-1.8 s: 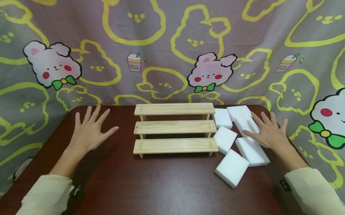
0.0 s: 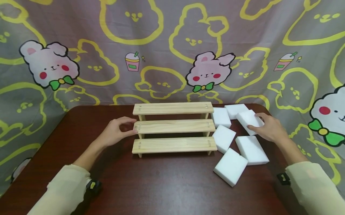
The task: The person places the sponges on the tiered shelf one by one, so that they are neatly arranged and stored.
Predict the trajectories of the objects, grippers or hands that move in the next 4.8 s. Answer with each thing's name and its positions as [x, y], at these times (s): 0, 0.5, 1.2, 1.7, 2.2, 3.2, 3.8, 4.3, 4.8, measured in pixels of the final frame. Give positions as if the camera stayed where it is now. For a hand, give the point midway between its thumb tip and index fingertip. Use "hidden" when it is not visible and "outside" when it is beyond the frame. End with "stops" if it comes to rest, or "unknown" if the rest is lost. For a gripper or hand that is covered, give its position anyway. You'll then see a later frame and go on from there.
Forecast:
white rectangular sponge: [250, 122] [250, 119] [239, 112] [233, 107] [228, 102] [211, 104] [205, 105] [200, 106] [195, 107]
right hand: [254, 121] [254, 118] [242, 112] [236, 107] [230, 102] [214, 105] [207, 105] [202, 106] [198, 105]

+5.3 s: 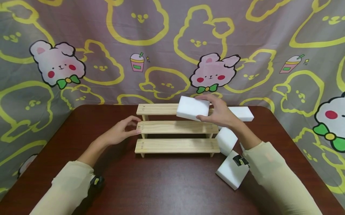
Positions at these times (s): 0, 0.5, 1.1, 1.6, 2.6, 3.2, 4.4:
white rectangular sponge: [193, 109] [188, 110] [182, 110] [175, 108] [164, 107] [160, 105] [160, 105]
right hand: [196, 108] [192, 109] [186, 109] [178, 106] [167, 107] [163, 105] [163, 105]

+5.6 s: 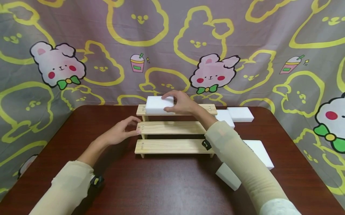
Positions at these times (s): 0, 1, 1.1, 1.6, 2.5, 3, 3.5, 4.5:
right hand: [163, 104] [174, 100] [175, 100] [180, 101] [193, 104] [208, 104] [221, 110] [241, 132]

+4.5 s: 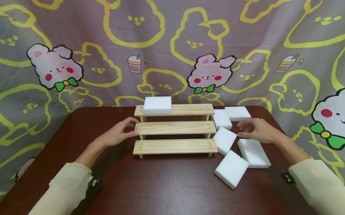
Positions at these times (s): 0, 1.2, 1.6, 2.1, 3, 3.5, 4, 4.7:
white rectangular sponge: [254, 153] [253, 155] [257, 152] [254, 141] [252, 137] [251, 128] [244, 119] [234, 111]
right hand: [238, 132] [244, 143] [247, 138] [243, 132] [252, 134] [252, 126] [246, 119] [235, 112]

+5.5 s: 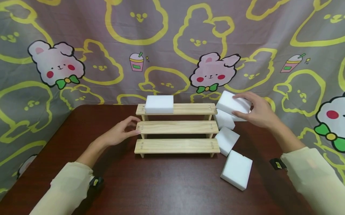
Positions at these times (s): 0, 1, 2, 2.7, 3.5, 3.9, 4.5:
white rectangular sponge: [233, 106] [218, 104] [207, 103] [202, 103] [196, 102] [195, 103] [194, 104]
right hand: [233, 106] [217, 104] [206, 103] [201, 103] [196, 103] [194, 103] [193, 104]

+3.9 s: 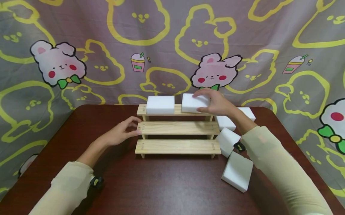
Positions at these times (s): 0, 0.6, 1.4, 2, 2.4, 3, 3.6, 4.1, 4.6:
right hand: [195, 104] [194, 105] [194, 106] [193, 105] [194, 106] [195, 105] [208, 103] [223, 111] [228, 131]

